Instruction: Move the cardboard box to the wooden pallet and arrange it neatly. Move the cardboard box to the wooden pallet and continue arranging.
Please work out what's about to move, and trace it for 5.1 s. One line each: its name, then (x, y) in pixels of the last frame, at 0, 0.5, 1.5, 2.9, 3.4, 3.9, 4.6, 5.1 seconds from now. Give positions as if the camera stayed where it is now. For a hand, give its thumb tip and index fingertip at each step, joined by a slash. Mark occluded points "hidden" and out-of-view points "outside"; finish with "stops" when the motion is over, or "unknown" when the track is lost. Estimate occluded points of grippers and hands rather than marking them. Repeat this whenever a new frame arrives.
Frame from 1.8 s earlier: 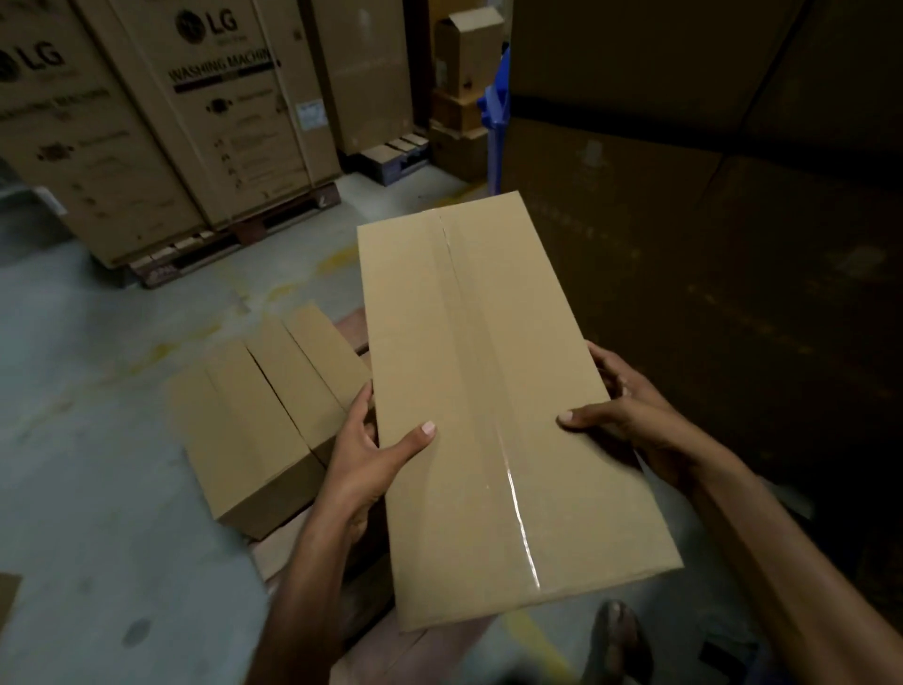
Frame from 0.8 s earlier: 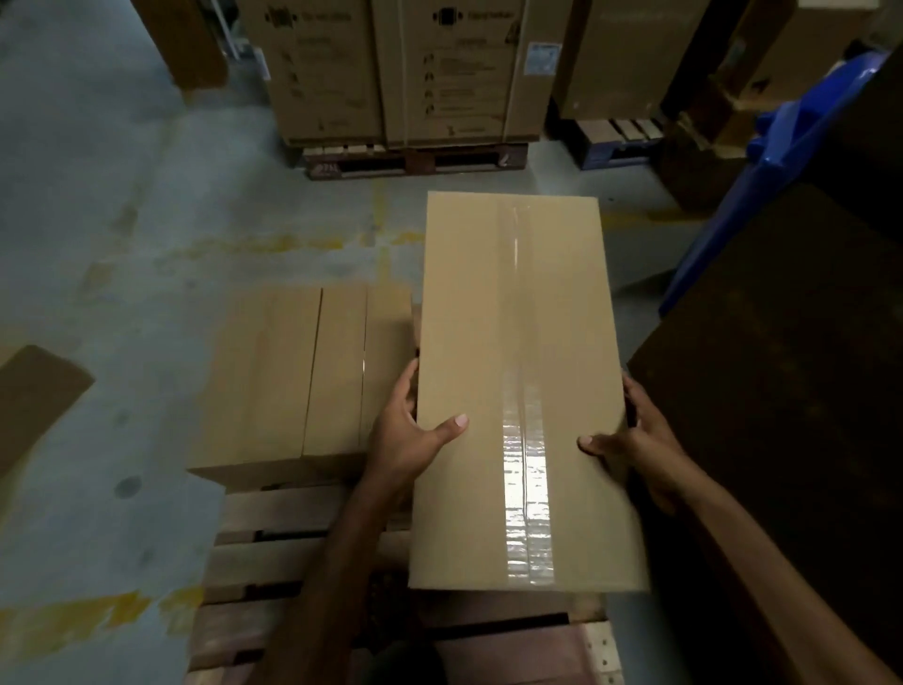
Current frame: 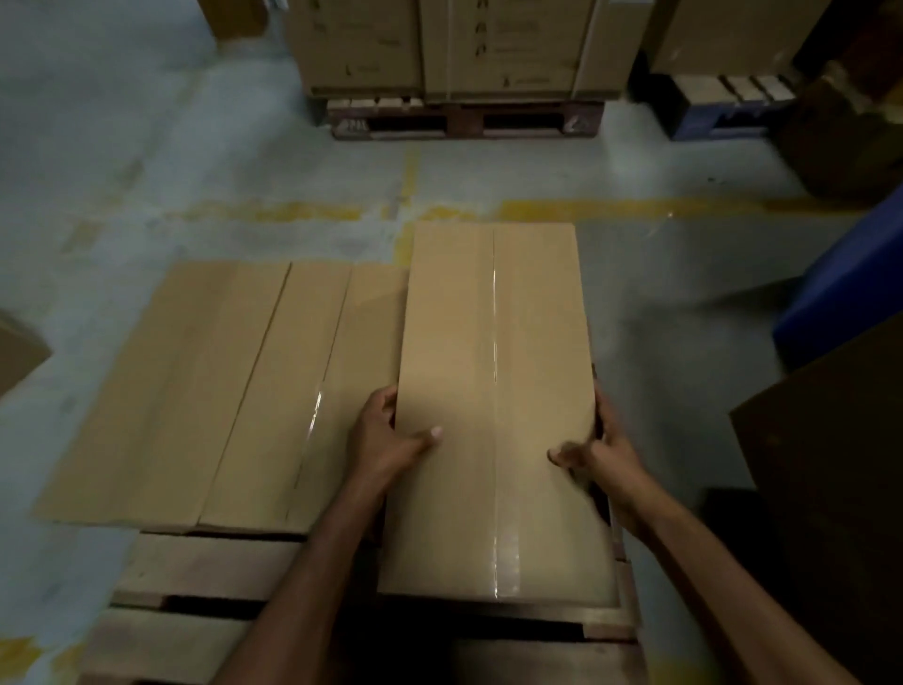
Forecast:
taped brown cardboard box: (495, 403) (476, 394) (475, 392) (456, 385) (458, 395) stops
left hand: (437, 441)/(402, 398) (432, 420)/(397, 386) (389, 556)/(399, 454) (377, 549)/(375, 466) outside/(382, 631) unknown
right hand: (551, 458)/(569, 386) (525, 447)/(538, 395) (498, 465)/(541, 407) (488, 486)/(512, 445) (608, 661)/(595, 616) unknown

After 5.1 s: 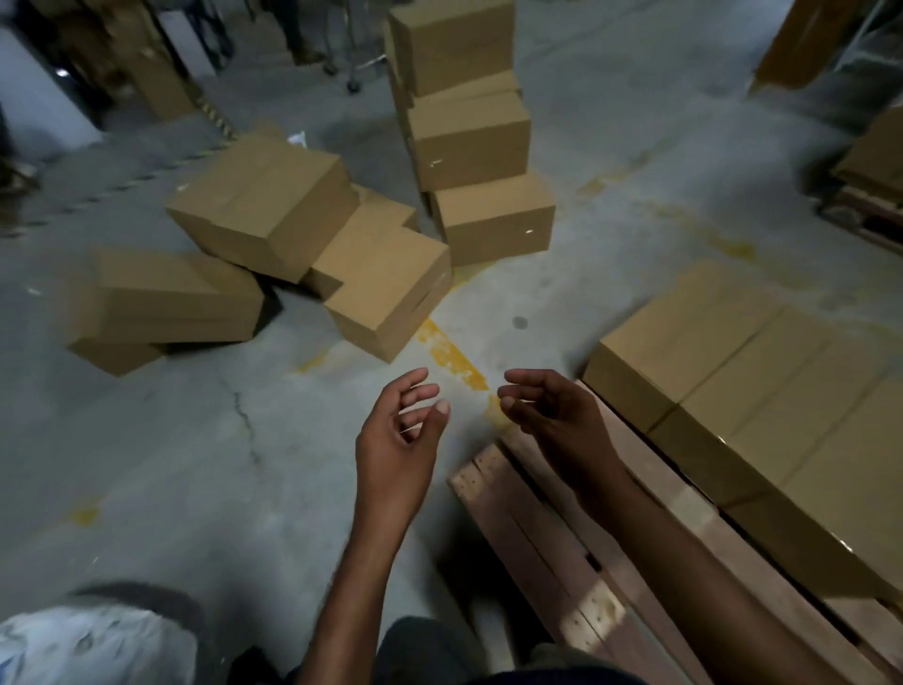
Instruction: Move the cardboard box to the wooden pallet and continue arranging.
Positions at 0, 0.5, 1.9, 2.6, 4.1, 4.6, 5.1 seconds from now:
creased taped cardboard box: (289, 215) (289, 215) (289, 215) (295, 212) (346, 230) (357, 227) (353, 212)
left hand: (442, 401)/(428, 370) (264, 275)/(255, 254) (204, 174)/(202, 168) (236, 205)/(230, 202) (296, 185)/(302, 207) (317, 176)/(313, 170) (301, 143)/(308, 143)
right hand: (506, 405)/(509, 381) (331, 283)/(336, 269) (242, 177)/(250, 174) (274, 216)/(286, 200) (332, 194)/(350, 212) (343, 200)/(369, 222) (331, 166)/(355, 178)

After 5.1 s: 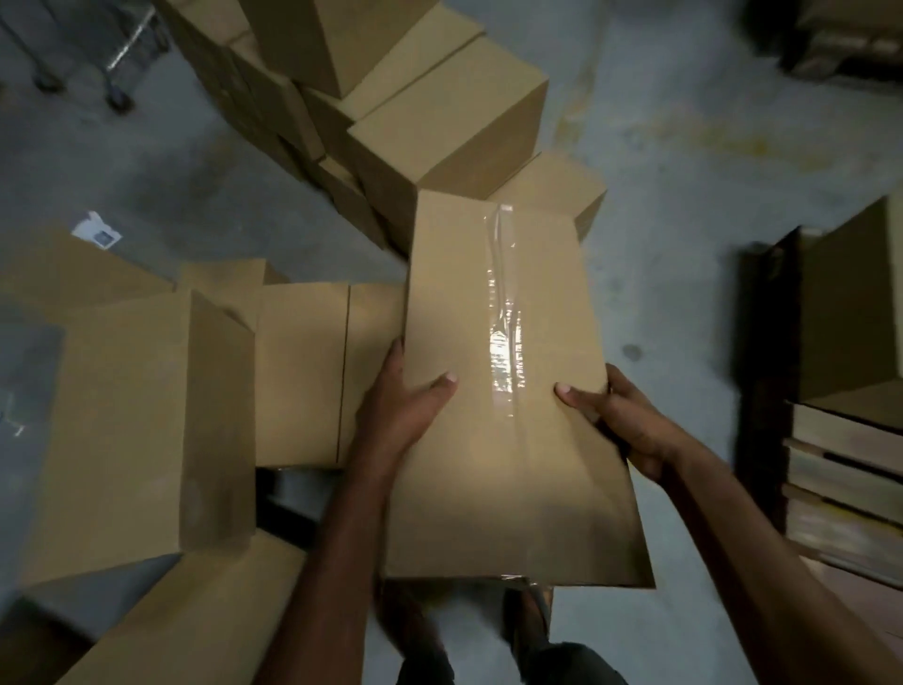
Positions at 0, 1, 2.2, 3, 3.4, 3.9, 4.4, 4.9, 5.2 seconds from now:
creased taped cardboard box: (508, 388) outside hidden hidden outside outside outside outside outside
left hand: (464, 369)/(414, 335) outside unknown

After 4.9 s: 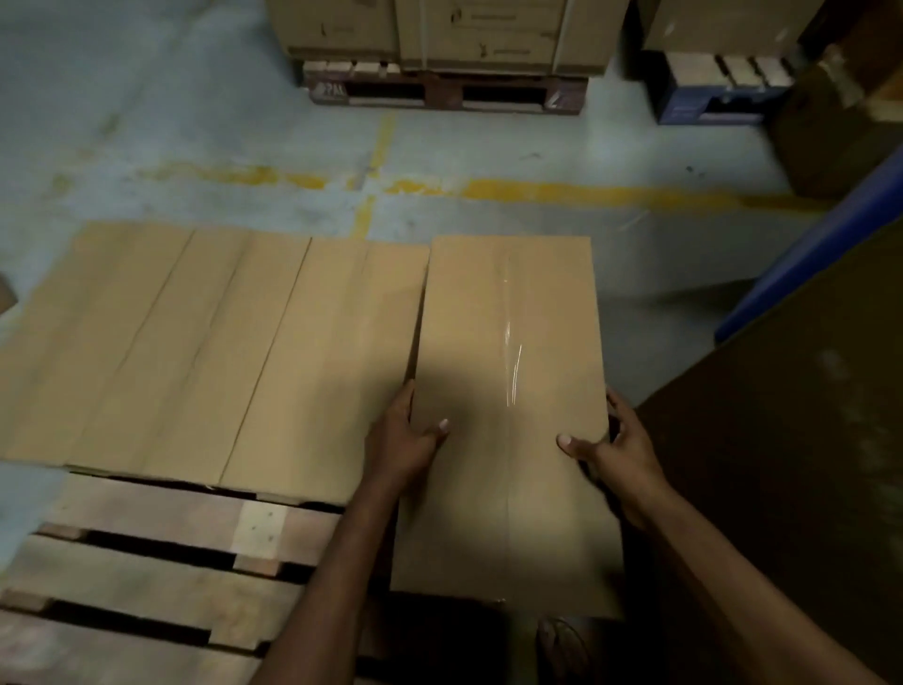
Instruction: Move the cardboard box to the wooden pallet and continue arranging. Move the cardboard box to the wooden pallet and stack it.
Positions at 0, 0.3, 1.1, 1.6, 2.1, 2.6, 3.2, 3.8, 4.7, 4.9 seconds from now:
creased taped cardboard box: (511, 417) (486, 402) (483, 373) (478, 376) (477, 386) (483, 399) (483, 399) (483, 399) hidden hidden
left hand: (453, 422)/(422, 382) (437, 405)/(413, 374) (397, 456)/(392, 418) (376, 515)/(385, 462) (373, 511)/(379, 453) outside/(121, 619) unknown
right hand: (561, 443)/(593, 387) (528, 425)/(553, 383) (482, 451)/(518, 408) (445, 525)/(452, 456) (442, 530)/(444, 455) outside/(285, 644) unknown

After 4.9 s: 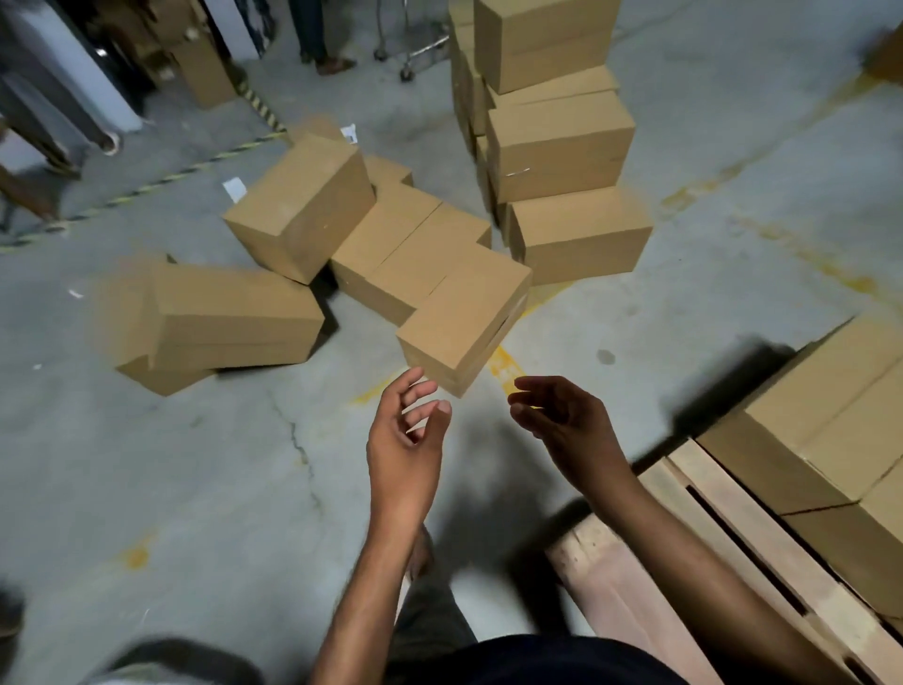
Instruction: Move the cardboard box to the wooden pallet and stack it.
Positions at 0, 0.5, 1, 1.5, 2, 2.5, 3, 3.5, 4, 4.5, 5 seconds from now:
brown cardboard box with dark seam: (466, 316) (466, 316) (466, 316) (466, 316) (471, 309) (439, 332) (453, 345) (454, 354) (455, 361) (475, 279) (518, 246)
left hand: (436, 394)/(419, 360) (353, 262)/(348, 241) (395, 270)/(397, 260) (402, 318)/(396, 307) (407, 319)/(405, 324) (413, 254)/(414, 268) (407, 302)/(406, 319) (416, 301)/(412, 327) (427, 308)/(424, 326) (431, 244)/(423, 244) (438, 225)/(446, 195)
right hand: (507, 401)/(508, 379) (421, 283)/(424, 268) (450, 279)/(453, 275) (449, 336)/(463, 340) (451, 339)/(468, 341) (471, 286)/(474, 302) (495, 307)/(490, 318) (471, 281)/(466, 310) (466, 299)/(473, 326) (469, 279)/(491, 267) (471, 275)/(530, 255)

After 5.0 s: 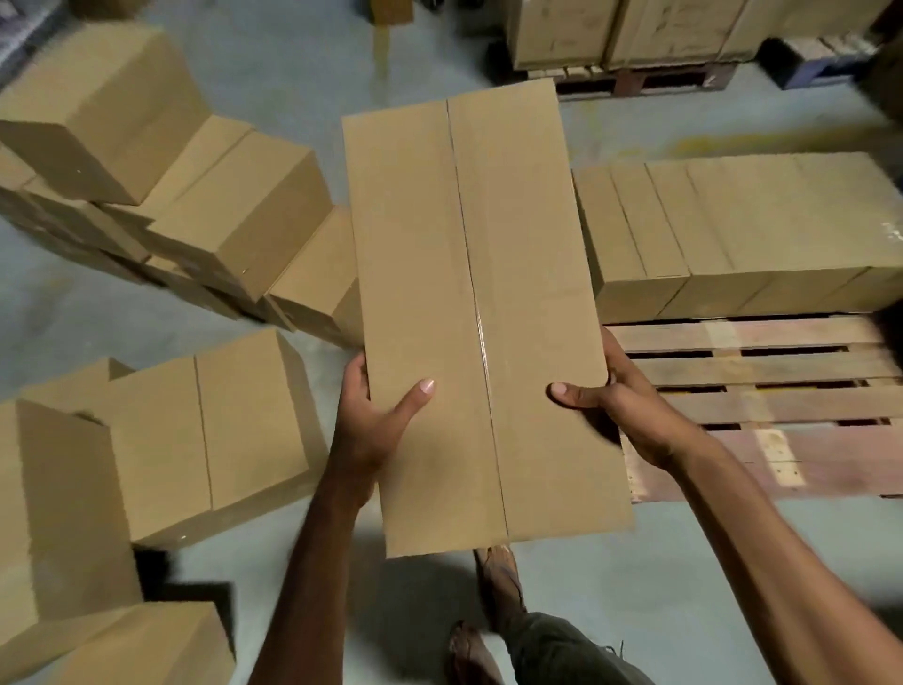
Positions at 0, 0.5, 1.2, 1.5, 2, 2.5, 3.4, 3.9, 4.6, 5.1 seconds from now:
brown cardboard box with dark seam: (480, 322) (760, 341) (791, 407) (731, 414) (691, 381) (684, 373) (686, 370) stops
left hand: (438, 388)/(394, 349) (692, 417)/(629, 324) (759, 405)/(723, 397) (715, 411)/(667, 401) (674, 394)/(638, 375) (671, 392)/(636, 372) (670, 389)/(635, 370) (682, 394)/(662, 375) (841, 494)/(808, 466) (587, 654)/(552, 619)
right hand: (562, 398)/(576, 321) (888, 452)/outside (854, 417)/(848, 419) (774, 423)/(771, 419) (731, 397)/(730, 382) (725, 392)/(726, 377) (728, 389)/(729, 374) (754, 403)/(758, 388) outside/(900, 458) (682, 585)/(659, 555)

